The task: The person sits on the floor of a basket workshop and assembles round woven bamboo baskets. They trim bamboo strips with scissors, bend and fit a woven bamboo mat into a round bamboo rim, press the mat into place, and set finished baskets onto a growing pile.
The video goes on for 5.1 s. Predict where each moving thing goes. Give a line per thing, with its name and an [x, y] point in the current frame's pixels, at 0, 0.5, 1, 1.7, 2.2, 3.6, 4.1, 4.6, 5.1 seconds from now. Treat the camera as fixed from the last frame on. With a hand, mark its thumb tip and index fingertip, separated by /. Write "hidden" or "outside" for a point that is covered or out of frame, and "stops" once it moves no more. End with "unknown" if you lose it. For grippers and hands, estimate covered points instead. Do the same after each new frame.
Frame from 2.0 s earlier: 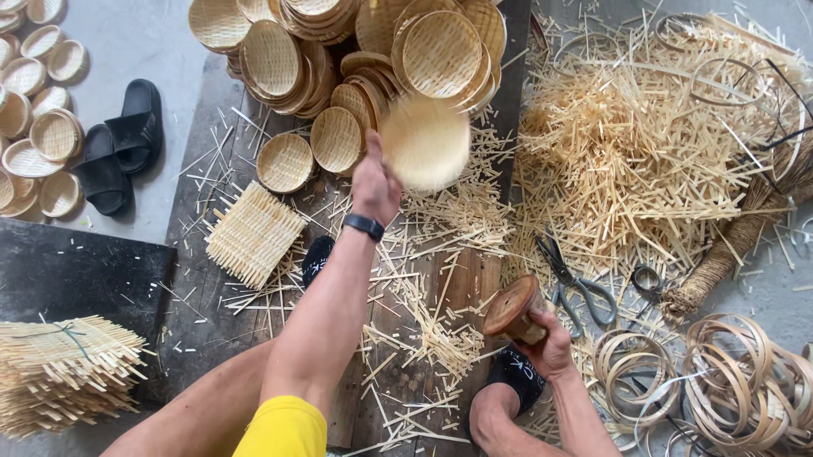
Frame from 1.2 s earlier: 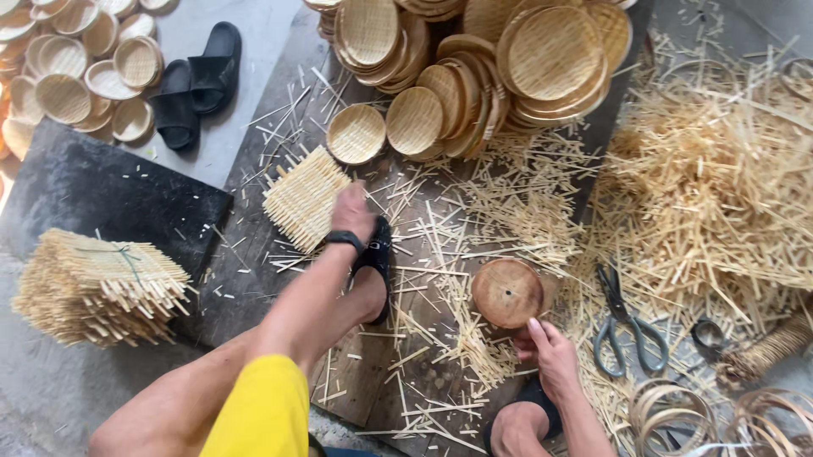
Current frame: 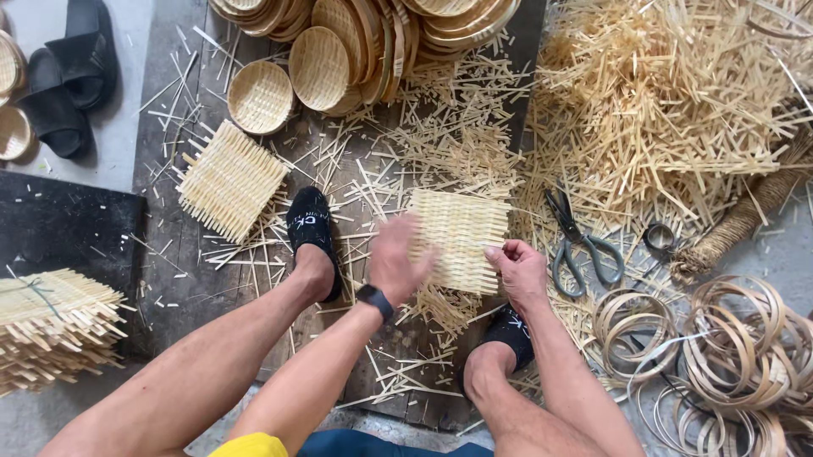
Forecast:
bamboo rim ring: hidden hidden hidden [573, 321] [470, 371] [467, 241] stops
left hand: [437, 253]/[417, 222] [416, 251]/[401, 238] [378, 225]/[360, 205] [518, 264]/[531, 280] [458, 224]/[448, 296] [431, 186]/[428, 199] [429, 229]/[427, 222] [435, 230]/[429, 222] [436, 222]/[425, 219]
right hand: [487, 250]/[491, 246] [508, 269]/[517, 263] [592, 378]/[604, 376] [603, 364]/[666, 311] [461, 319]/[475, 309] [517, 232]/[511, 228] [499, 241]/[505, 234] stops

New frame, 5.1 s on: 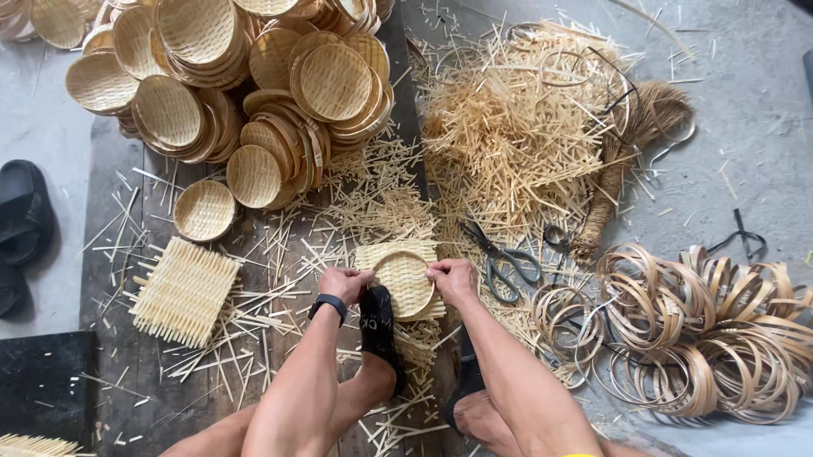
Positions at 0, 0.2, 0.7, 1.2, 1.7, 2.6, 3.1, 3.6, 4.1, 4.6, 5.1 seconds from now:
round wooden mold with handle: hidden hidden hidden hidden hidden hidden [396, 281] [406, 261] [408, 283] stops
woven bamboo mat: [401, 278] [401, 279] [409, 281] [406, 287] [403, 284] [402, 278] [419, 271] [437, 264] [434, 296] [437, 296] hidden
large metal scissors: [498, 259] [498, 259] [498, 259] [498, 259] [498, 259] [498, 259] [497, 255] [495, 271] [463, 288] [463, 283] [460, 280]
left hand: [373, 274]/[364, 275] [373, 270]/[367, 275] [399, 254]/[399, 247] [403, 250]/[395, 257] [403, 240]/[394, 238] [406, 253]/[398, 236] [407, 307]/[397, 290] [421, 281]/[424, 254] [423, 304]/[403, 267] [421, 304]/[407, 266] [421, 306]/[422, 271]
right hand: [425, 271]/[429, 265] [424, 269]/[428, 264] [402, 302]/[401, 323] [409, 307]/[412, 331] [410, 253]/[419, 261] [484, 230]/[493, 224] [496, 275]/[512, 251] [489, 292]/[485, 284] [469, 308]/[491, 289] [473, 297]/[490, 281] [475, 292]/[492, 279]

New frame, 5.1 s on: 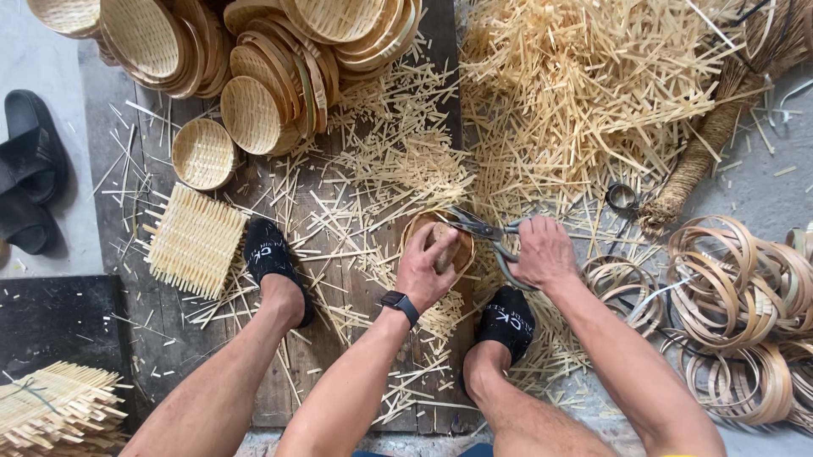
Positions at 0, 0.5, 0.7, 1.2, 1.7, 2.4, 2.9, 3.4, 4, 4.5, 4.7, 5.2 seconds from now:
round wooden mold with handle: [438, 244] [431, 245] [429, 245] [428, 245] [426, 243] [427, 246] [427, 246] [432, 248] [441, 269] [438, 258] [434, 259] [442, 283]
large metal scissors: [498, 236] [493, 235] [500, 236] [479, 232] [484, 235] [482, 235] [483, 238] [536, 220] [546, 214] stops
left hand: [450, 266]/[453, 230] [427, 270]/[435, 227] [424, 272]/[441, 235] [433, 274]/[440, 228] [430, 270]/[421, 217] [411, 264]/[434, 227] [430, 274]/[444, 241] [448, 271]/[436, 234] [439, 238]/[432, 232] [417, 270]/[421, 274] [420, 283]/[422, 278] [427, 285]/[428, 255]
right hand: [514, 251]/[535, 238] [520, 246]/[529, 237] [507, 248]/[529, 235] [513, 249]/[525, 232] [514, 244]/[525, 241] [493, 249]/[521, 232] [510, 255]/[517, 239] [536, 241]/[562, 237] [460, 245]/[461, 245] [464, 268]/[464, 270] [456, 270]/[458, 276] [466, 269]/[457, 254]

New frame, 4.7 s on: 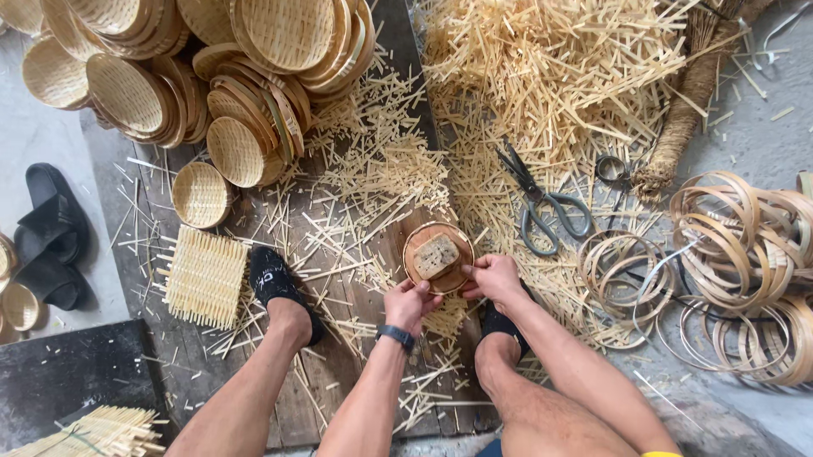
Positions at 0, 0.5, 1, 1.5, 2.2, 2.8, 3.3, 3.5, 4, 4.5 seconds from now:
round wooden mold with handle: [437, 256] [444, 279] [441, 276] [442, 276] [474, 253] [430, 239] [433, 237] [433, 237] hidden hidden
woven bamboo mat: [205, 277] [205, 277] [205, 277] [205, 277] [205, 277] [205, 277] [194, 259] [178, 264] [405, 250] [408, 259]
left hand: [426, 282]/[428, 277] [427, 282]/[423, 252] [425, 266]/[424, 253] [421, 239]/[431, 241] [281, 120]/[303, 118] [290, 235]/[268, 208] [223, 269]/[219, 259] [142, 268]/[143, 258] [414, 301]/[420, 283] [393, 263]/[383, 257]
right hand: [458, 264]/[462, 270] [462, 260]/[451, 247] [447, 267]/[454, 235] [437, 267]/[449, 270] [484, 250]/[472, 244] [448, 252]/[444, 249] [482, 254]/[475, 258] [481, 248]/[475, 248] [456, 244]/[461, 238] [453, 256]/[461, 251]

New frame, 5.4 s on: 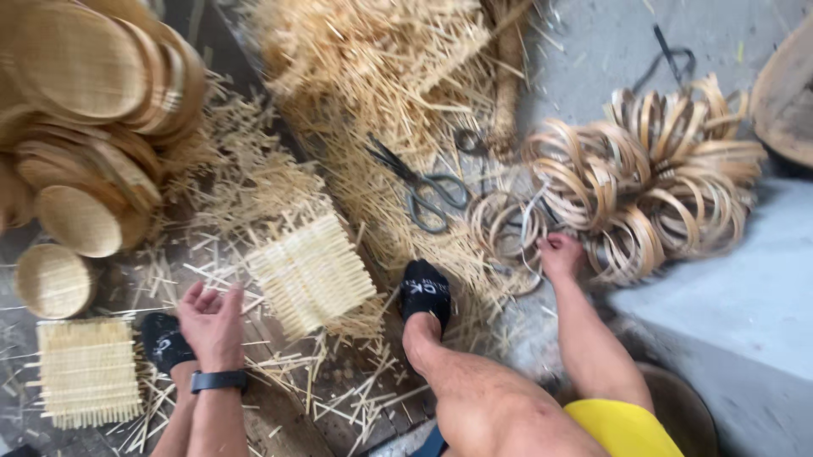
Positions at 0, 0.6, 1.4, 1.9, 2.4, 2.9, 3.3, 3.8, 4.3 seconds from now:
woven bamboo mat: [311, 274] [311, 274] [311, 274] [311, 274] [311, 274] [311, 274] [311, 274] [294, 256] [293, 254]
bamboo rim ring: hidden [388, 267] [234, 226] [256, 248] [285, 250] [321, 250] stops
left hand: [238, 288]/[205, 284] [285, 159]/[342, 218] [148, 197]/[171, 219] [191, 205]/[200, 231] [224, 221]/[235, 239] [279, 260]/[276, 254] [280, 258]/[270, 255] [284, 259]/[274, 256] [285, 258]/[277, 256]
right hand: [534, 232]/[545, 230] [341, 234]/[332, 220] [251, 149]/[247, 182] [262, 171]/[286, 204] [307, 205]/[306, 210] [349, 225]/[348, 216] stops

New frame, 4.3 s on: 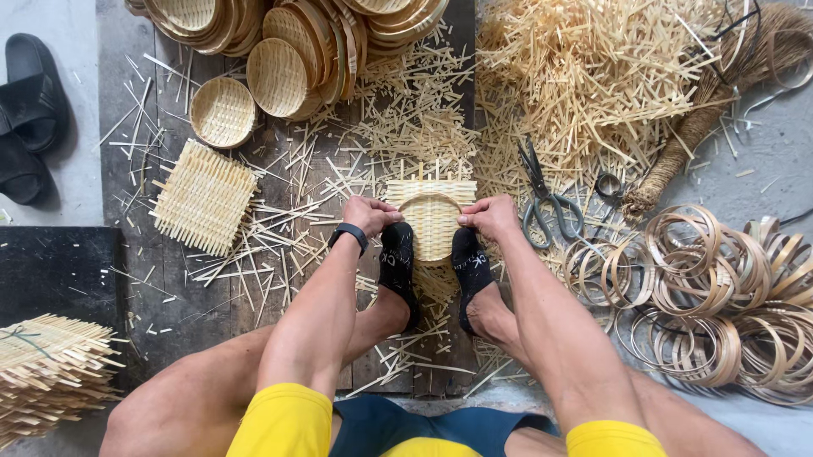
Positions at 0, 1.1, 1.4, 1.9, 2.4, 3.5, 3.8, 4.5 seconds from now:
large metal scissors: [545, 197] [545, 197] [545, 197] [545, 197] [541, 215] [498, 220] [489, 221] [482, 214]
woven bamboo mat: [429, 218] [437, 217] [440, 232] [466, 216] [490, 201] [480, 215] [453, 183] hidden
left hand: [403, 215]/[395, 210] [451, 185]/[443, 195] [447, 216]/[442, 189] [435, 249]/[439, 234] [452, 228]/[470, 200] [438, 245]/[441, 202] [446, 249]/[436, 202] [436, 243]/[454, 211]
right hand: [458, 218]/[463, 210] [453, 208]/[458, 217] [511, 178]/[518, 182] [544, 231]/[564, 209] [521, 246]/[527, 239] [510, 229]/[528, 222] [510, 221]/[518, 222] [505, 227]/[522, 216]

